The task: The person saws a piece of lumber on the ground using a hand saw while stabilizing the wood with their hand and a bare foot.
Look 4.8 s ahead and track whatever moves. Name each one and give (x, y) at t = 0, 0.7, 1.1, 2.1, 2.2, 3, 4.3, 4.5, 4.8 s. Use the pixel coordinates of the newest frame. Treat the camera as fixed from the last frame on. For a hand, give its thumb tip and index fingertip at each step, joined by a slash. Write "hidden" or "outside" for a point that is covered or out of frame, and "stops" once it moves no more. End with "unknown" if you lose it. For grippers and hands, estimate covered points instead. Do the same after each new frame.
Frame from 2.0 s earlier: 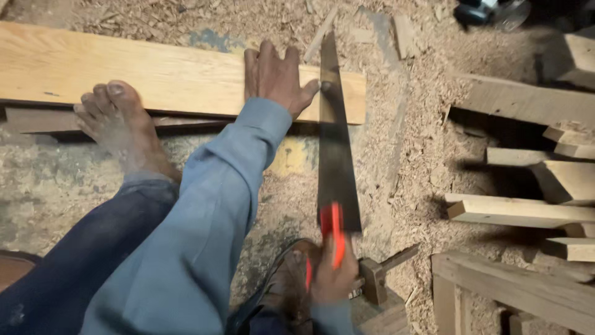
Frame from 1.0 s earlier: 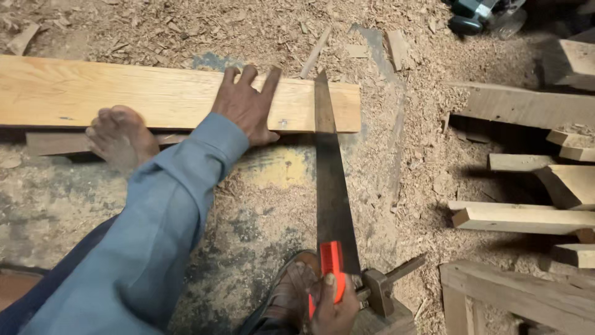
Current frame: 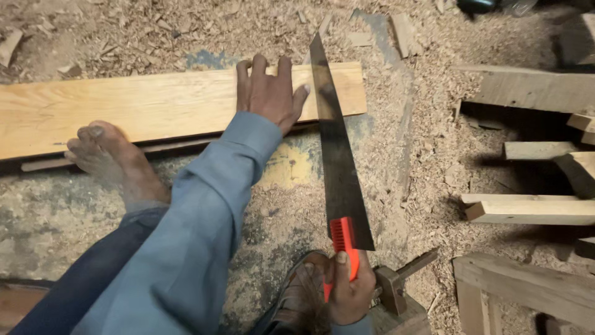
hand saw with orange handle: (340, 172) (338, 162) (334, 117) (338, 188) (338, 199) (336, 126) (330, 109) (331, 130) (336, 184)
left hand: (307, 88)/(283, 63) (312, 84)/(282, 69) (310, 86)/(281, 66) (312, 96)/(286, 78) (310, 95)/(280, 73) (308, 95)/(282, 78) (289, 81)/(265, 80) (284, 74)/(262, 75) (285, 73)/(263, 75)
right hand: (343, 253)/(336, 260) (343, 239)/(338, 246) (335, 194)/(330, 186) (335, 272)/(329, 274) (338, 275)/(330, 281) (341, 213)/(332, 211) (333, 187)/(328, 194) (334, 216)/(328, 222) (340, 265)/(330, 273)

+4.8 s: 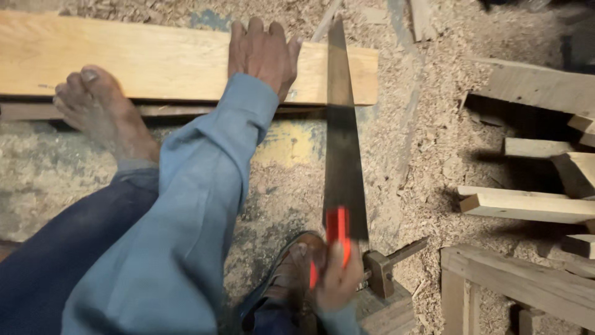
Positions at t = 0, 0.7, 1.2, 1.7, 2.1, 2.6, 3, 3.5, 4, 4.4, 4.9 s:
hand saw with orange handle: (344, 160) (345, 150) (342, 187) (351, 62) (345, 176) (345, 94) (349, 83) (347, 169) (343, 152) (351, 72) (340, 157)
long pale wooden plank: (186, 64) (183, 64) (181, 64) (181, 59) (173, 63) (186, 63) (180, 64) (190, 59) (185, 62) (183, 62) (179, 62)
right hand: (341, 241)/(330, 248) (340, 229)/(329, 236) (337, 258)/(328, 262) (344, 143)/(336, 145) (337, 257)/(330, 259) (340, 180)/(332, 183) (347, 167)/(337, 171) (339, 246)/(338, 245) (333, 232)/(327, 238) (341, 160)/(332, 164) (334, 235)/(327, 238)

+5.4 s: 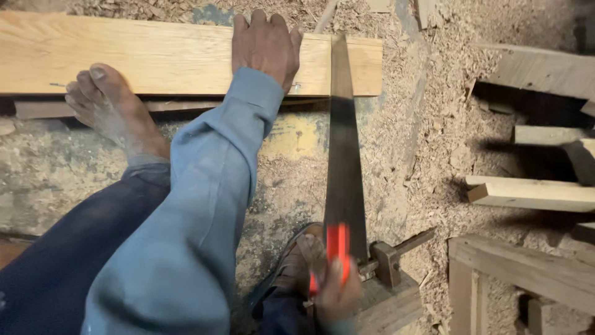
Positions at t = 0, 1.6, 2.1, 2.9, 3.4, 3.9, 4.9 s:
hand saw with orange handle: (345, 174) (348, 115) (342, 225) (394, 191) (397, 192) (412, 191) (350, 165)
long pale wooden plank: (189, 60) (180, 61) (189, 60) (194, 52) (202, 57) (209, 62) (162, 60)
left hand: (300, 31)/(278, 35) (299, 34)/(278, 38) (303, 32)/(282, 35) (304, 31)/(289, 26) (352, 96)/(330, 42) (323, 59)/(307, 23) (325, 45)/(300, 38)
right hand: (338, 246)/(329, 248) (343, 196)/(333, 198) (338, 247)/(341, 242) (360, 165)/(359, 163) (359, 187)/(357, 183) (363, 196)/(362, 192) (350, 240)/(361, 234)

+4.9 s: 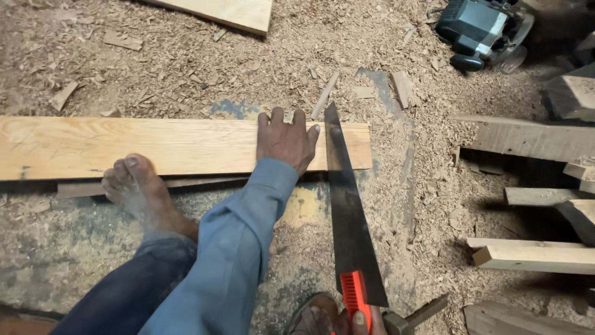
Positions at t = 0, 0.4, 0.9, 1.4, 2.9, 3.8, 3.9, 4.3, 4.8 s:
hand saw with orange handle: (351, 228) (352, 229) (348, 186) (346, 179) (351, 202) (344, 196) (348, 199) (349, 206) (347, 212)
long pale wooden plank: (184, 147) (184, 149) (190, 149) (198, 148) (218, 145) (212, 147) (213, 146) (194, 146) (198, 147)
left hand: (318, 129)/(298, 123) (318, 130)/(296, 124) (317, 130)/(298, 122) (319, 130)/(296, 124) (330, 142)/(308, 119) (323, 131)/(308, 126) (324, 131)/(309, 127) (321, 132)/(307, 125) (327, 134)/(310, 127)
right hand: (355, 307)/(367, 301) (351, 313)/(360, 305) (355, 260)/(348, 247) (346, 252)/(347, 232) (364, 286)/(353, 289) (359, 276)/(349, 270) (362, 279)/(353, 265) (358, 289)/(349, 269) (355, 292)/(343, 288)

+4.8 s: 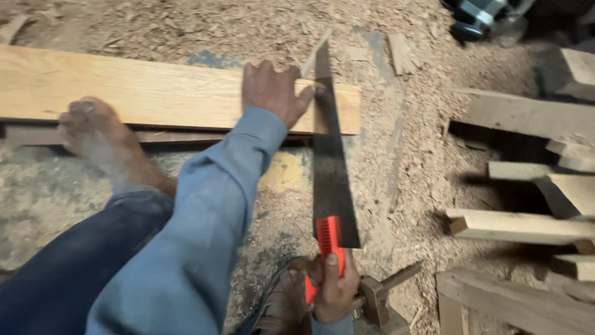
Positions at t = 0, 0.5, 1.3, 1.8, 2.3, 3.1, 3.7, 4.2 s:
hand saw with orange handle: (332, 175) (323, 170) (301, 165) (303, 157) (302, 157) (302, 157) (302, 154) (305, 142)
long pale wooden plank: (170, 96) (172, 98) (134, 102) (159, 101) (158, 102) (167, 100) (158, 101) (147, 101)
left hand: (314, 91)/(296, 82) (299, 86)/(273, 79) (280, 84)/(261, 75) stops
right hand: (335, 254)/(323, 251) (331, 250)/(318, 253) (310, 255)/(305, 233) (316, 246)/(307, 226) (312, 242)/(303, 239) (311, 239)/(302, 240) (312, 235)/(302, 232) (313, 218)/(310, 198)

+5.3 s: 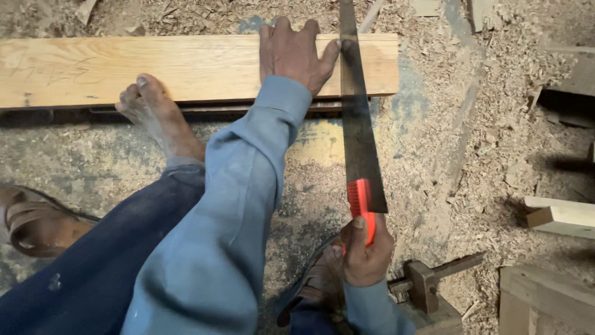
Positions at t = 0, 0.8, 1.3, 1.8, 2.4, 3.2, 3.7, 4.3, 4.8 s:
hand saw with orange handle: (358, 128) (357, 117) (350, 129) (355, 116) (371, 102) (359, 117) (359, 105) (359, 101) (361, 100)
right hand: (361, 213)/(353, 209) (355, 204)/(354, 189) (347, 213)/(342, 215) (355, 202)/(347, 198) (377, 195)/(362, 186) (365, 203)/(358, 188) (367, 192)/(359, 179) stops

